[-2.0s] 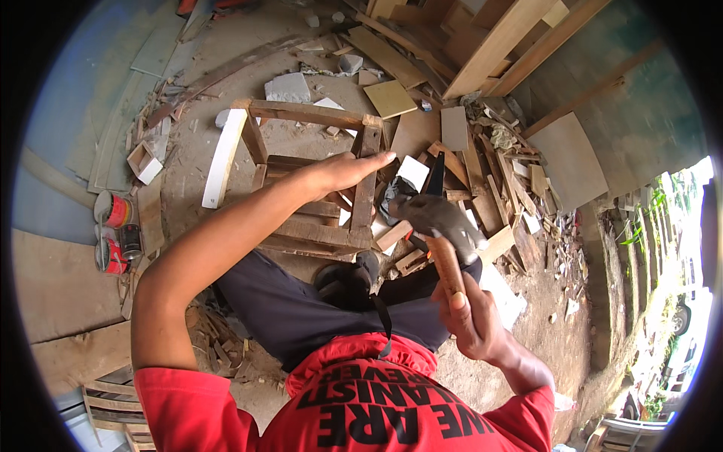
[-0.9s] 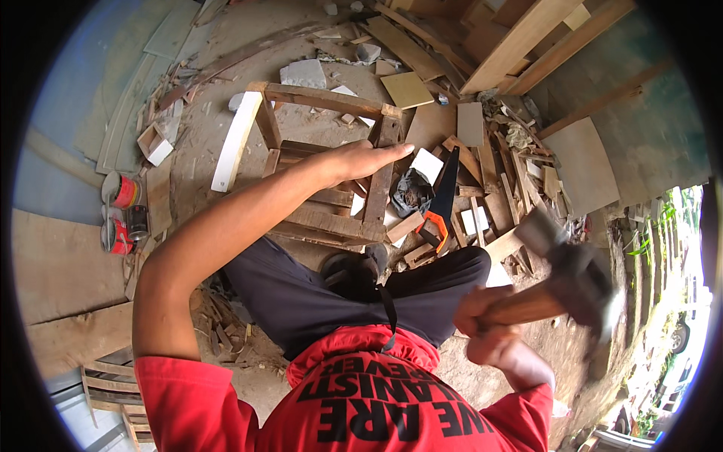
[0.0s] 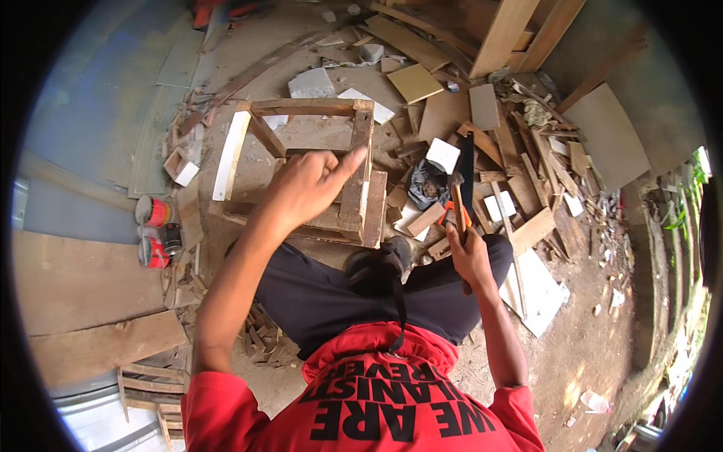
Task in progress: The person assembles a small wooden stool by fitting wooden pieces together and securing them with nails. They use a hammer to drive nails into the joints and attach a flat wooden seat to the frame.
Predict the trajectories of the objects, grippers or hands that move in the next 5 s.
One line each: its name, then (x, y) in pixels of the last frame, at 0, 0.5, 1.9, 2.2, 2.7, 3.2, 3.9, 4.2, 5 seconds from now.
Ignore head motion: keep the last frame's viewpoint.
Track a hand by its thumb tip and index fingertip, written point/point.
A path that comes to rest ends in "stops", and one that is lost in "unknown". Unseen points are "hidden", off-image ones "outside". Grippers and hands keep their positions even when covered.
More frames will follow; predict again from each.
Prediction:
claw hammer with wooden handle: (459, 215) (428, 240) (436, 233) stops
wooden stool frame: (299, 167) (317, 167) (311, 159) (303, 180) (305, 164) (310, 167) (305, 172) (309, 177) (306, 171)
left hand: (366, 162)/(329, 184) (351, 214)/(327, 187) (268, 223)/(269, 210) (302, 251)/(293, 231) (315, 207)/(294, 197) (327, 229)/(303, 212) (344, 233)/(332, 226) (348, 256)/(324, 242) (345, 259)/(327, 246)
right hand: (448, 228)/(456, 238) (426, 253)/(434, 250) (440, 247)/(448, 239) (438, 246)/(447, 238) (436, 246)/(445, 241) (436, 242)/(444, 237) (443, 201)/(443, 202) (434, 199)/(436, 197) (442, 199)/(442, 196)

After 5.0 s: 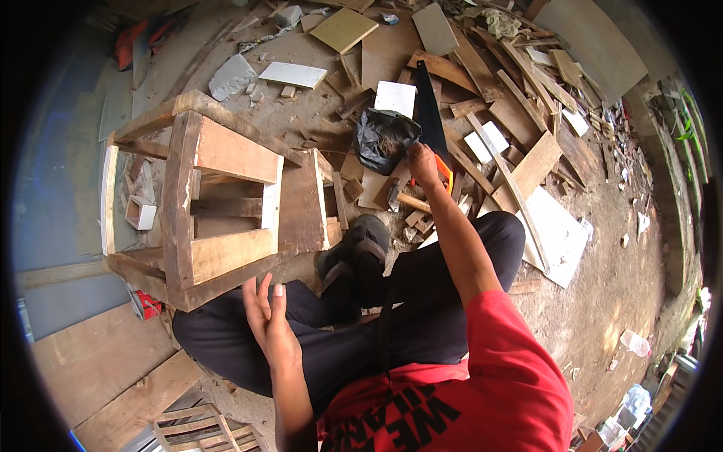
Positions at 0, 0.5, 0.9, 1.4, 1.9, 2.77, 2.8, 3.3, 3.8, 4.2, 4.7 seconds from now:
wooden stool frame: (201, 198) (201, 198) (201, 198) (201, 198) (201, 198) (201, 198) (201, 198) (201, 198) (177, 192) stops
small metal nail: hidden hidden hidden hidden hidden (208, 195) (198, 205) (167, 228) (164, 233) (151, 242) (153, 241)
left hand: (271, 289)/(256, 273) (301, 254)/(308, 235) (320, 259)/(323, 248) (322, 257)/(324, 246) (315, 261)/(317, 248) (146, 275)/(137, 249) (156, 265)/(149, 240) (174, 255)/(166, 229) (211, 256)/(170, 225) (210, 257)/(176, 231) (210, 256)/(175, 230)
right hand: (410, 151)/(409, 148) (399, 147)/(399, 145) (398, 150)/(397, 145) (393, 152)/(394, 148) (373, 129)/(368, 122) (236, 219)/(222, 206) (226, 223)/(211, 209) (204, 239)/(179, 241) (186, 223)/(167, 220) (167, 235)/(158, 231) (169, 235)/(159, 230)

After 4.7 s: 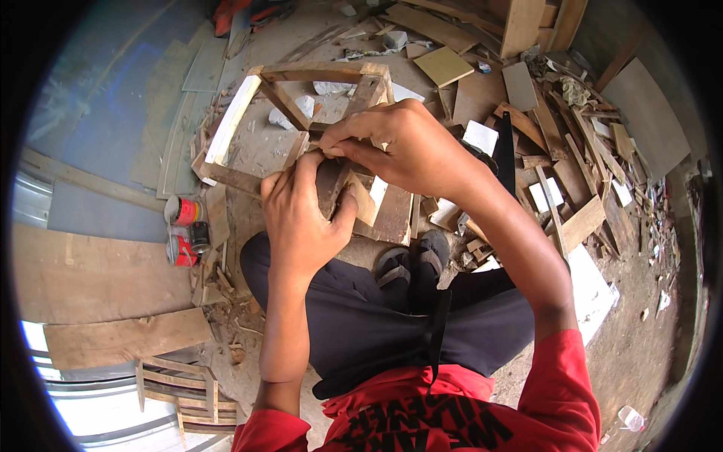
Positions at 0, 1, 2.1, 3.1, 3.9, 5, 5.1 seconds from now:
left hand: (346, 191)/(328, 156) (346, 193)/(326, 157) (350, 181)/(331, 151) (347, 180)/(329, 150) (347, 178)/(328, 160) (341, 173)/(326, 160) (342, 172)/(327, 160)
right hand: (341, 150)/(331, 143) (347, 159)/(332, 147) (378, 179)/(342, 169) (377, 179)/(347, 155) (352, 192)/(358, 180) (360, 162)/(364, 159) (341, 169)/(350, 163)

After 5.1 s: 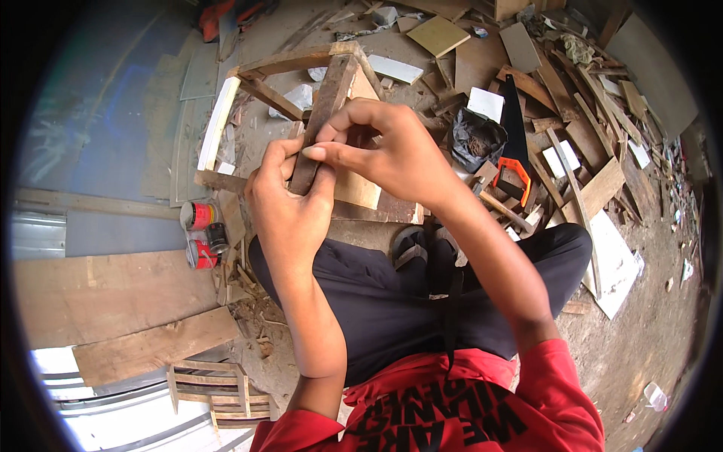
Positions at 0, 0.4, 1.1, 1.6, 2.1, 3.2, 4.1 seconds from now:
left hand: (328, 157)/(312, 147) (334, 181)/(305, 144) (334, 166)/(307, 140) (342, 173)/(311, 142) (339, 175)/(309, 144) (340, 173)/(308, 143) (318, 149)/(307, 151)
right hand: (325, 154)/(335, 146) (320, 156)/(335, 147) (326, 161)/(342, 151) (326, 135)/(331, 122) (321, 138)/(322, 125) (322, 139)/(323, 128) (306, 140)/(312, 128)

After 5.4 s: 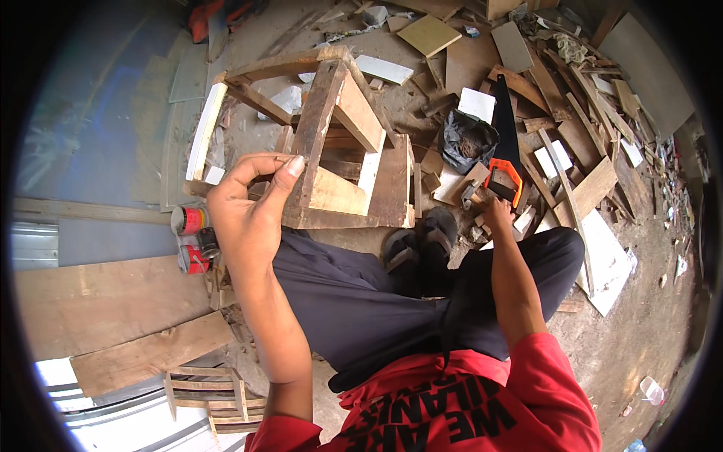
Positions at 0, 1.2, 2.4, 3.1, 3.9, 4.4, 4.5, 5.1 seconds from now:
claw hammer with wooden handle: (486, 206) (471, 161) (419, 134) (420, 130) (428, 101) (481, 61) (443, 127) (420, 102)
wooden stool frame: (296, 141) (296, 141) (272, 145) stops
small metal nail: (285, 160) (294, 159) (309, 163) (313, 161) (318, 159) (317, 159) hidden hidden
left hand: (297, 162)/(290, 165) (306, 164)/(296, 166) (318, 173)/(303, 173) (319, 168)/(307, 168) (322, 168)/(309, 166) (336, 190)/(317, 173) (333, 191)/(317, 173) (324, 192)/(314, 178)
right hand: (488, 209)/(492, 202) (466, 173)/(474, 176) (415, 194)/(414, 146) (421, 179)/(427, 149) (423, 169)/(439, 149) (422, 157)/(426, 128) (435, 173)/(439, 142) (410, 174)/(427, 154)

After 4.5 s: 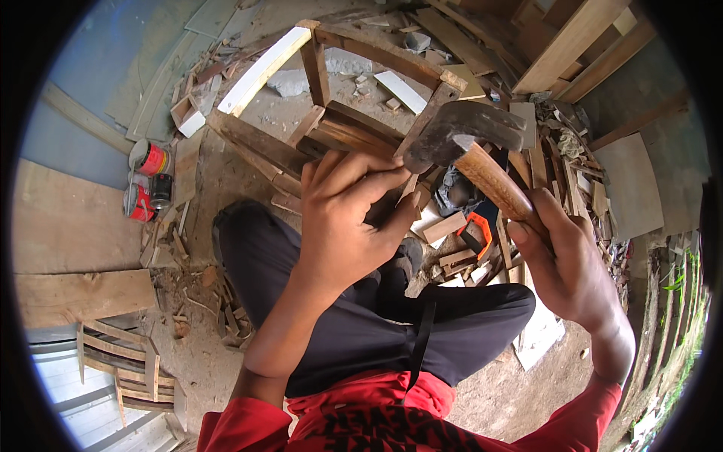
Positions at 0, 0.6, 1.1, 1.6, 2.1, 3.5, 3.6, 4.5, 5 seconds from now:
claw hammer with wooden handle: (495, 183) (507, 158) (485, 194) (515, 176) (481, 193) (503, 199) (509, 197) (492, 196) (512, 186)
left hand: (405, 199)/(406, 177) (394, 196)/(399, 180) (395, 193)/(399, 179) (397, 179)/(397, 167) (391, 174)/(392, 163) (402, 184)/(388, 149) (403, 183)/(388, 147) (410, 195)/(385, 158) (407, 188)/(386, 167)
right hand: (525, 226)/(528, 204) (521, 223)/(527, 211) (508, 253)/(524, 237) (517, 256)/(527, 223) (508, 261)/(514, 224) (509, 271)/(519, 238) (510, 269)/(521, 235) (509, 258)/(520, 225) (511, 248)/(524, 228)

